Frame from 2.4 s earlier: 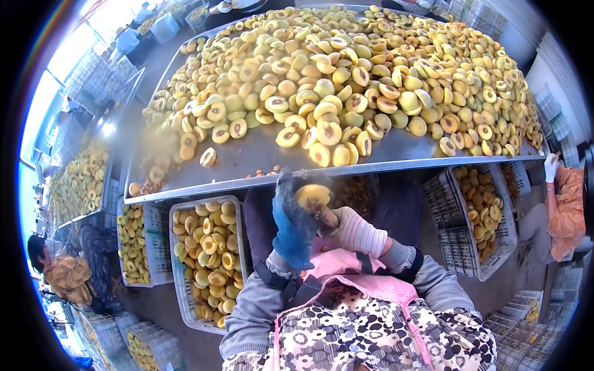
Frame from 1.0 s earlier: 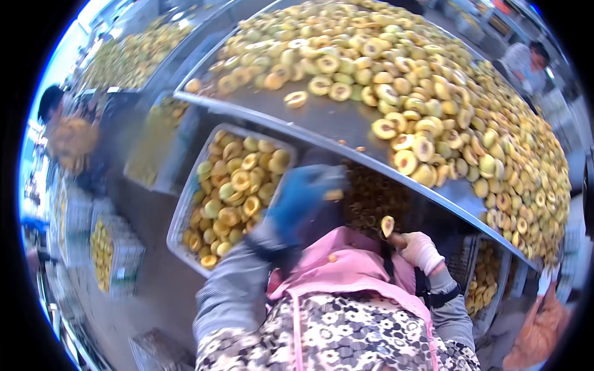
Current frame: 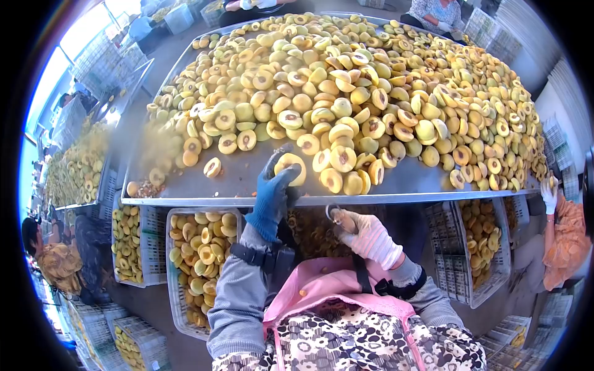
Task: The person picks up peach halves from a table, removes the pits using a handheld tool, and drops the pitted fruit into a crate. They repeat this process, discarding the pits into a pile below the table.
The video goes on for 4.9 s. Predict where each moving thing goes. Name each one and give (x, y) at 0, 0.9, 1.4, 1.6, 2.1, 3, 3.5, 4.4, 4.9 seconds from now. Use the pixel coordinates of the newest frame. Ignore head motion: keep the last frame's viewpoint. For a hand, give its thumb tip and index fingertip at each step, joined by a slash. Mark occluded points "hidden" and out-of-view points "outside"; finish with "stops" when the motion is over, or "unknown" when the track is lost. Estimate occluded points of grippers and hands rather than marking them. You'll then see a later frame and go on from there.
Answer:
wooden-handled pitting tool: (339, 217) (335, 235) (341, 244) (360, 229) (368, 232) (362, 228) (355, 223) (352, 247) (362, 244)
yellow peach half: (291, 169) (331, 221) hidden hidden hidden hidden hidden hidden hidden
yellow peach half: (331, 180) (331, 180) (331, 180) (331, 180) (337, 179) (343, 179) (336, 212) (353, 237) (268, 233)
left hand: (297, 167)/(293, 152) (336, 210)/(328, 201) (236, 236)/(230, 237) (297, 194)/(284, 184) (340, 187)/(326, 172) (341, 175)/(338, 163) (347, 205)/(333, 184) (346, 205)/(366, 219) (242, 199)/(253, 196)
right hand: (337, 228)/(333, 214) (331, 244)/(334, 241) (347, 252)/(350, 249) (359, 238)/(361, 236) (365, 239)/(366, 234) (359, 240)/(358, 229) (350, 235)/(350, 216) (345, 262)/(337, 260) (353, 264)/(345, 261)

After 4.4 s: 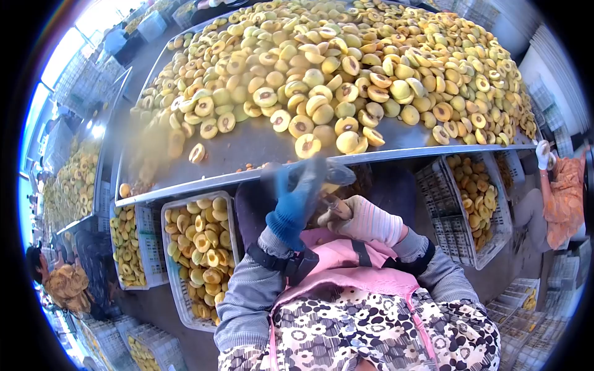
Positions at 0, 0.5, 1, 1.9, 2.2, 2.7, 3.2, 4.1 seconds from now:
wooden-handled pitting tool: (336, 205) (347, 203) (341, 212) (309, 159) (289, 130) hidden hidden (357, 205)
yellow peach half: (329, 187) (243, 202) hidden hidden hidden hidden hidden hidden
left hand: (316, 153)/(341, 168) (221, 168)/(231, 165) (246, 244)/(226, 239) unknown
right hand: (331, 221)/(324, 221) (342, 226)/(334, 225) (337, 233)/(333, 230) (373, 150)/(368, 143) (337, 127)/(337, 113) (247, 298)/(254, 265) (279, 293)/(283, 266) (379, 203)/(366, 194)

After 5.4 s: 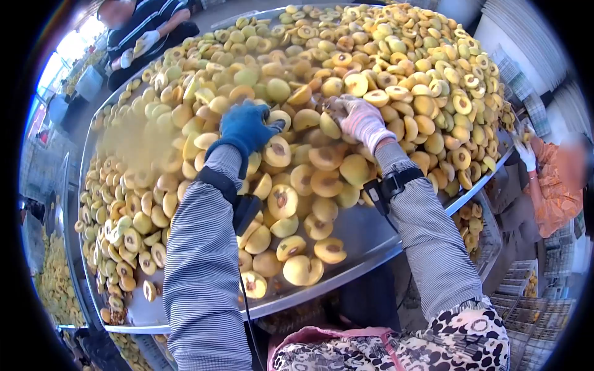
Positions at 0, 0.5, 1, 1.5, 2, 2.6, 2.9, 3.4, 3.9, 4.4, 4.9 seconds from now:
wooden-handled pitting tool: (329, 106) (291, 164) (287, 187) (298, 244) (330, 345) (297, 354) (296, 349) (298, 362) (308, 338) (299, 330) (269, 352)
yellow peach half: hidden hidden hidden hidden (260, 354) outside (275, 365) (288, 370) outside hidden hidden
yellow peach half: hidden hidden hidden hidden (200, 301) (200, 301) (200, 301) (200, 301) (200, 301) (205, 326) (213, 357)
left hand: (279, 125)/(263, 115) (245, 186)/(236, 172) (214, 247)/(200, 214) (214, 314)/(193, 296) (273, 351)/(246, 340) outside/(250, 357) (282, 363)/(258, 351) (266, 364)/(277, 352) outside (209, 302)/(188, 293) (189, 364)/(194, 343)
right hand: (332, 113)/(333, 99) (292, 168)/(287, 157) (300, 189)/(290, 180) (310, 247)/(290, 226) (317, 359)/(308, 339) (304, 360)/(291, 341) (299, 355)/(291, 342) outside/(292, 365) (312, 350)/(305, 344) (302, 339)/(303, 326) (277, 359)/(258, 343)

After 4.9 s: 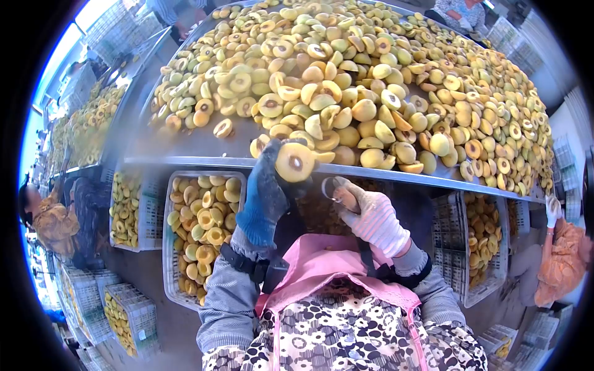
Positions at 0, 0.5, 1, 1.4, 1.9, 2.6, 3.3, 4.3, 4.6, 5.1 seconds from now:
wooden-handled pitting tool: (340, 193) (342, 197) (342, 201) (342, 203) (339, 206) (356, 186) (348, 200) (348, 215) (356, 212) (344, 198)
yellow peach half: (294, 162) (326, 193) (323, 193) (324, 195) (324, 198) (340, 190) (331, 193) (223, 208) hidden hidden
left hand: (277, 145)/(292, 137) (331, 183)/(327, 164) (287, 159)/(332, 169) (294, 167)/(332, 165) (340, 190)/(317, 161) (339, 190)/(339, 164) (335, 182)/(336, 165) (211, 188)/(219, 186) (248, 153)/(235, 137) (257, 133)/(253, 126)
right hand: (339, 208)/(338, 177) (349, 204)/(347, 179) (344, 206)/(340, 188) (346, 210)/(342, 186) (338, 208)/(337, 198) (343, 200)/(340, 180) (345, 208)/(347, 185) (349, 227)/(347, 219) (351, 213)/(356, 208) (342, 204)/(341, 189)

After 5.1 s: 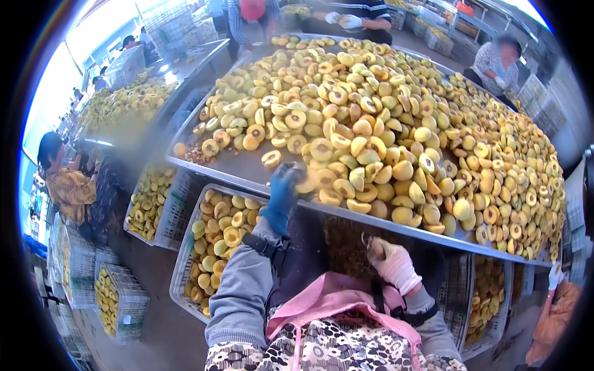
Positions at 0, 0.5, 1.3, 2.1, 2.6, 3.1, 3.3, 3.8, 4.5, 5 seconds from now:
wooden-handled pitting tool: (372, 246) (375, 245) (355, 267) (360, 257) (374, 246) (369, 271) (365, 267) (367, 264) (362, 270) (355, 265)
yellow peach half: (305, 181) (364, 237) (325, 244) hidden hidden hidden hidden hidden hidden hidden
yellow peach half: (271, 159) (271, 159) (271, 159) (288, 162) (359, 234) (368, 278) (359, 281) (353, 274) (361, 255) (277, 236)
left hand: (310, 173)/(306, 166) (364, 223)/(373, 207) (305, 205)/(331, 218) (291, 166)/(287, 151) (369, 240)/(365, 208) (379, 270)/(376, 242) (365, 264)/(370, 247) (352, 255)/(365, 243) (366, 239)/(373, 231) (293, 229)/(298, 222)
right hand: (370, 250)/(371, 237) (372, 254)/(377, 226) (350, 293)/(337, 285) (358, 261)/(362, 258) (369, 254)/(375, 229) (360, 281)/(367, 259) (359, 272)/(363, 251) (362, 268)/(364, 251) (349, 282)/(345, 282) (352, 278)/(346, 272)

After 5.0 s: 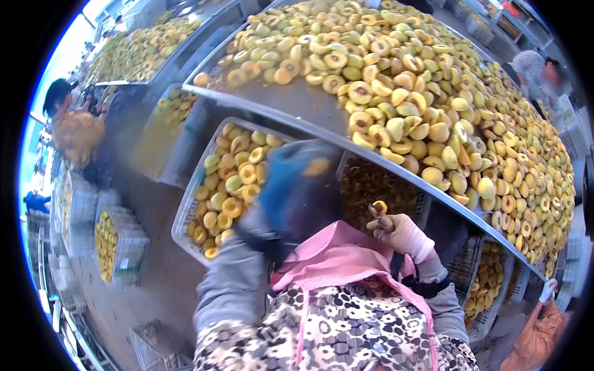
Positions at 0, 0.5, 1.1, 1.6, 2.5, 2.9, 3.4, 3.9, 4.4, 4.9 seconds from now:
wooden-handled pitting tool: (381, 218) (383, 213) (403, 182) (399, 191) (397, 204) (391, 214) (387, 225) (400, 211) (409, 195) (405, 201)
yellow peach half: (364, 140) (374, 145) (390, 155) (397, 172) (410, 185) (307, 158) hidden hidden hidden hidden
yellow peach half: hidden hidden hidden (367, 142) (367, 142) (367, 142) (370, 135) (372, 129) (403, 171) (403, 185)
left hand: (334, 161)/(338, 156) (365, 128)/(358, 110) (408, 159)/(404, 132) (411, 169)/(403, 146) (423, 177)/(425, 165) (309, 139)/(315, 139) (379, 146)/(364, 131) (375, 123)/(373, 111) (402, 155)/(412, 145) (417, 188)/(415, 161)
right hand: (376, 232)/(371, 224) (386, 216)/(389, 216) (396, 186)/(403, 166) (396, 194)/(398, 180) (388, 210)/(388, 206) (381, 232)/(374, 226) (388, 220)/(390, 221) (397, 210)/(396, 208) (402, 202)/(410, 181) (402, 201)/(402, 191)

